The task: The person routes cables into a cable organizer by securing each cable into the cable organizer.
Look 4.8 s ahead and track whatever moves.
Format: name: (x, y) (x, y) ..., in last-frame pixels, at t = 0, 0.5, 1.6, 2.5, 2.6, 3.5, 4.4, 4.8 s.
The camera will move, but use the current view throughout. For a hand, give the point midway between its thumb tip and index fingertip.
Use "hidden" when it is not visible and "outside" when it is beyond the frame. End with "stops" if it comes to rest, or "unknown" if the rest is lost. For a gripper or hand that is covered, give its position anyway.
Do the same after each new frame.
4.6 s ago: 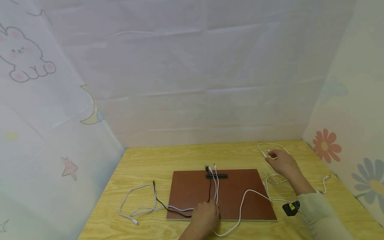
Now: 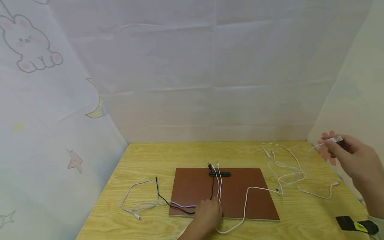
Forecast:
short white USB cable: (305, 173) (307, 161) (289, 163) (272, 161) (271, 160) (261, 162) (243, 170) (238, 176)
left hand: (222, 206) (222, 206) (222, 206) (218, 206) (218, 205) (231, 190) (244, 187) (242, 199)
right hand: (330, 140) (337, 132) (300, 131) (280, 134) (277, 134) (260, 138) (239, 145) (237, 147)

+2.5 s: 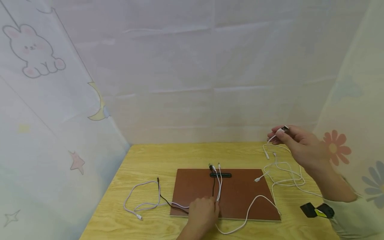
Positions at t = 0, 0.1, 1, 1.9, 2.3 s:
short white USB cable: (270, 160) (269, 160) (259, 162) (241, 170) (238, 175)
left hand: (218, 206) (219, 205) (231, 190) (244, 187) (242, 199)
right hand: (278, 134) (275, 134) (259, 138) (238, 146) (236, 147)

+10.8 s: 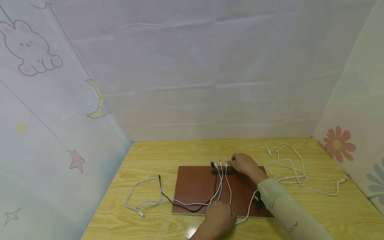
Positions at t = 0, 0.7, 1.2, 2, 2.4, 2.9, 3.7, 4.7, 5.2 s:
white cable with slim plug: (291, 146) (291, 146) (291, 146) (291, 146) (291, 146) (291, 146) (291, 146) (286, 146) (278, 146)
right hand: (234, 162) (249, 155) (260, 152) (274, 153) (277, 157) (278, 157) (283, 158) (276, 157) (269, 157)

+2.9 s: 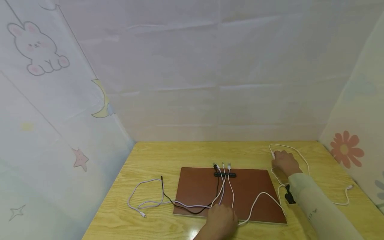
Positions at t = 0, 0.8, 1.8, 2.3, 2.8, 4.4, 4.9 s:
white cable with slim plug: (296, 149) (296, 149) (290, 149) (281, 149) (276, 153) stops
right hand: (282, 161) (288, 161) (280, 160) (273, 161) (277, 155) unknown

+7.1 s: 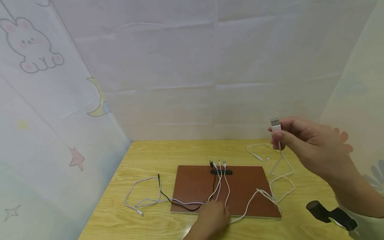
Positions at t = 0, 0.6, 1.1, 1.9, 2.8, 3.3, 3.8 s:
long white USB cable: hidden (249, 204) (239, 209) (238, 207) (237, 209) (234, 210) (233, 212)

